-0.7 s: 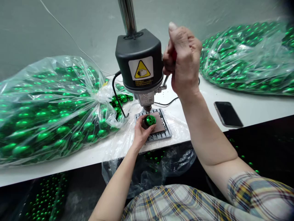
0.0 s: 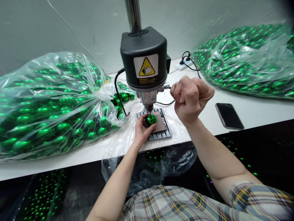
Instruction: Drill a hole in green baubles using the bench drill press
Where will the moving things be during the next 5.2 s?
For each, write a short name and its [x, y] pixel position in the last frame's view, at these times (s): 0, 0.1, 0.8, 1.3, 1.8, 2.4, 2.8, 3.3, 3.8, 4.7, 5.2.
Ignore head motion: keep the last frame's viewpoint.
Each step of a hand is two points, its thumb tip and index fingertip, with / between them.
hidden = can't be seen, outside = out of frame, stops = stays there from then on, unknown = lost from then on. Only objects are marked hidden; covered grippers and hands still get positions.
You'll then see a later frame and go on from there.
shiny green bauble: [151, 120] [152, 120] [151, 120] [152, 169] stops
shiny green bauble: hidden hidden hidden hidden [124, 115] [131, 124] [133, 125] [136, 124] [137, 118] [152, 120] [151, 120]
drill press lever with red handle: [178, 91] [179, 95] [178, 88] [180, 60] [179, 59] [179, 59] [180, 59] [180, 58] [181, 58] [181, 59] [180, 74]
left hand: [156, 124]/[150, 115] [156, 124]/[150, 115] [156, 123]/[149, 115] [136, 139]/[134, 131] [126, 117]/[126, 115] [123, 119]/[129, 120] [127, 119]/[131, 119] [130, 118]/[136, 120] [139, 118]/[133, 113] [155, 124]/[150, 116] [155, 122]/[149, 116]
right hand: [183, 81]/[190, 103] [181, 88]/[188, 106] [186, 70]/[184, 96] [188, 9]/[181, 58] [192, 7]/[182, 58] [186, 13]/[181, 58] [198, 4]/[181, 57] [200, 4]/[182, 58] [192, 10]/[183, 57] [199, 2]/[183, 56] [185, 39]/[186, 77]

